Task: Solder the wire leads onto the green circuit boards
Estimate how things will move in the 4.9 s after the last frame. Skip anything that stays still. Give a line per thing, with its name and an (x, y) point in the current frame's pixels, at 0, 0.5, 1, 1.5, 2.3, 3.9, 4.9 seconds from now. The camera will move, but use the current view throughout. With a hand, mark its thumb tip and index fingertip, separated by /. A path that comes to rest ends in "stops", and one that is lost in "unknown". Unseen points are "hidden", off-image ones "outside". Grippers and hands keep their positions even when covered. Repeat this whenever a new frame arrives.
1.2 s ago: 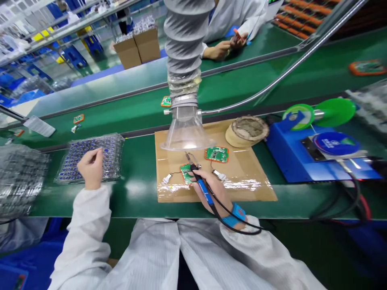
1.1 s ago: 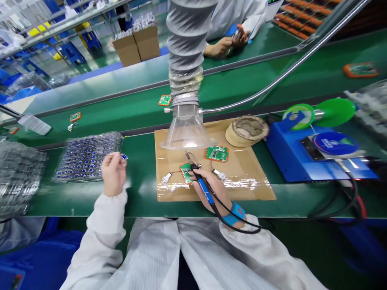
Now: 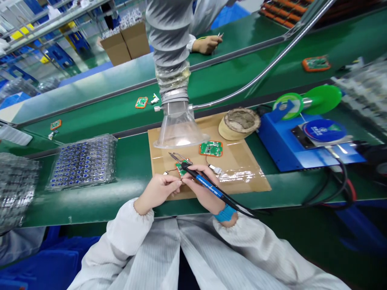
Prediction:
blue and black soldering iron: (204, 182) (204, 182) (226, 189) (217, 191) (227, 189) (224, 184) (193, 187)
green circuit board in orange housing: (182, 169) (182, 168) (86, 119) stops
green circuit board in orange housing: (141, 102) (141, 102) (141, 102) (141, 102) (141, 102) (106, 120) (172, 173)
left hand: (185, 183)/(181, 193) (182, 180)/(180, 183) (175, 172)/(175, 176) (175, 172)/(175, 176) (175, 172)/(174, 177) (106, 131)/(106, 133) (86, 165)/(88, 163)
right hand: (184, 178)/(189, 170) (184, 177)/(188, 170) (208, 183)/(209, 178) (201, 183)/(202, 182) (210, 183)/(210, 180) (211, 179)/(213, 179) (182, 185)/(182, 172)

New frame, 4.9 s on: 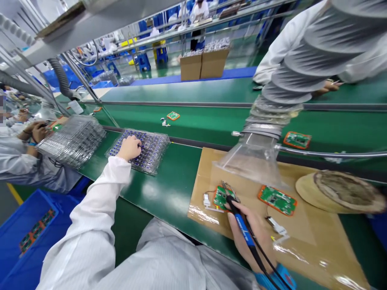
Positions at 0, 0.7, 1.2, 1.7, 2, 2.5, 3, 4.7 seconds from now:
blue and black soldering iron: (242, 225) (264, 231) (256, 220) (252, 220) (281, 244) (268, 243) (268, 243) hidden
green circuit board in orange housing: (224, 197) (232, 200) (233, 196) (230, 198) stops
left hand: (140, 147)/(141, 147) (220, 192)/(212, 193) (229, 207)/(227, 209) (219, 195)/(218, 199) (214, 193)/(210, 197) stops
right hand: (228, 214)/(231, 202) (243, 214)/(248, 206) (234, 203)/(243, 197) (235, 207)/(242, 201) (259, 227)/(261, 220) (250, 227)/(252, 222) (250, 228)/(252, 223) unknown

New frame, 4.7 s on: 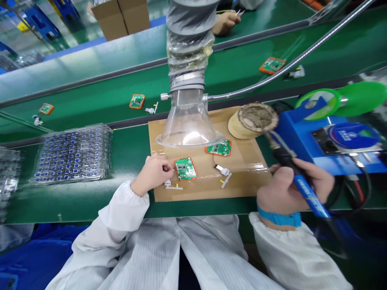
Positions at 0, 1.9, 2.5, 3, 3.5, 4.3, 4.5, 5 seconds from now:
blue and black soldering iron: hidden (284, 162) (253, 207) (254, 209) (233, 195) (196, 188) (195, 186) (203, 184)
green circuit board in orange housing: (185, 168) (184, 170) (55, 108) stops
green circuit board in orange housing: (137, 101) (137, 101) (94, 107) (112, 110) (176, 170) (180, 171) stops
left hand: (169, 171)/(168, 176) (166, 172)/(165, 174) (105, 114)/(99, 112) (106, 115)/(104, 116) (164, 165)/(161, 166) (74, 163)/(76, 162) (71, 163)/(74, 163) (159, 170)/(156, 172)

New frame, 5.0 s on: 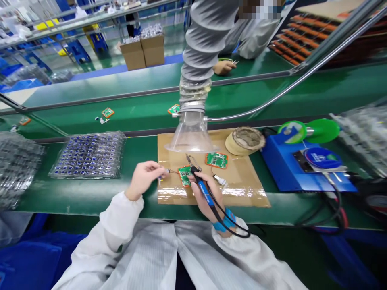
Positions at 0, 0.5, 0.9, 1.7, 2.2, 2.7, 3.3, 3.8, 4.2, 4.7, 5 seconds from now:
blue and black soldering iron: (203, 187) (207, 185) (206, 184) (222, 196) (216, 197) (217, 197) (218, 199) (230, 197) (232, 199) (233, 198) (231, 196)
green circuit board in orange housing: (186, 176) (186, 171) (185, 171) (188, 174) (188, 174) (188, 174) (188, 174) (188, 174) (188, 166) (146, 88) (146, 88)
green circuit board in orange housing: (174, 109) (174, 109) (174, 109) (174, 109) (174, 109) (174, 109) (174, 109) (174, 109) (174, 109) (124, 111) (108, 112)
left hand: (166, 169)/(164, 172) (186, 183)/(185, 185) (184, 182)/(185, 186) (177, 175)/(176, 178) (177, 175)/(176, 179) (177, 175)/(175, 179) (177, 175)/(176, 179) (177, 176)/(175, 178) (172, 174)/(171, 176) (124, 118)/(121, 117) (116, 120)/(112, 121)
right hand: (192, 184)/(194, 174) (188, 179)/(193, 172) (188, 178)/(192, 173) (208, 189)/(208, 185) (203, 190)/(203, 188) (203, 189)/(203, 188) (203, 191)/(204, 189) (217, 190)/(217, 188) stops

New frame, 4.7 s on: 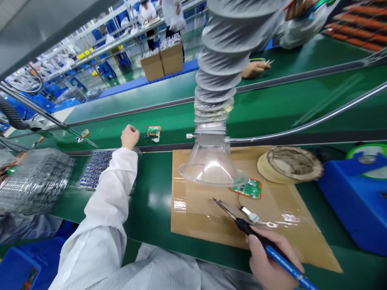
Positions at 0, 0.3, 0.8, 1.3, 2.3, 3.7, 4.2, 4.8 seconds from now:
blue and black soldering iron: (269, 250) (266, 245) (265, 248) (269, 248) (269, 250) (223, 227) (219, 227) (215, 226)
green circuit board in orange housing: (133, 132) (124, 131) (158, 144) (185, 196) (196, 201) (199, 206) (199, 205) (198, 203)
left hand: (139, 134)/(136, 133) (132, 134)/(129, 136) (155, 158)/(147, 157) (169, 187)/(172, 191) (184, 201)/(191, 204) (190, 201)/(192, 199) (106, 178)/(110, 174) (112, 179)/(112, 179)
right hand: (248, 233)/(250, 230) (246, 231)/(247, 228) (246, 232)/(247, 229) (248, 231)/(249, 227) (245, 231)/(248, 226) (208, 216)/(211, 204) unknown

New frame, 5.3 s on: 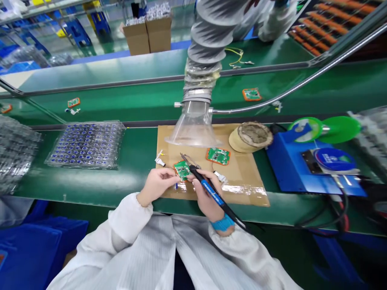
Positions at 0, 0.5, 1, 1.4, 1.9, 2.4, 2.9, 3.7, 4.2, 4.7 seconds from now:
blue and black soldering iron: (206, 184) (204, 182) (204, 184) (223, 190) (214, 190) (215, 191) (226, 191) (251, 178) (214, 179) (210, 179)
green circuit board in orange housing: (183, 169) (181, 168) (182, 169) (184, 169) (184, 169) (184, 169) (184, 169) (136, 138) (130, 103) (130, 103)
green circuit board in orange housing: (218, 155) (218, 155) (218, 155) (218, 155) (218, 155) (218, 155) (218, 155) (219, 153) (199, 161) (191, 166)
small blue component: (177, 186) (168, 180) hidden hidden hidden hidden hidden hidden hidden hidden
left hand: (181, 177)/(174, 180) (183, 179)/(183, 180) (177, 176)/(177, 179) (171, 174)/(172, 179) (172, 173)/(172, 179) (172, 173)/(172, 179) (172, 173)/(172, 179) (134, 126)/(132, 129) (195, 191)/(197, 186) (193, 188)/(188, 179)
right hand: (193, 179)/(195, 172) (187, 176)/(191, 170) (188, 176)/(193, 169) (207, 184)/(207, 181) (200, 185)/(201, 183) (200, 185)/(202, 183) (211, 185)/(211, 183) (236, 167)/(238, 157) (208, 172)/(204, 162) (199, 175)/(202, 160)

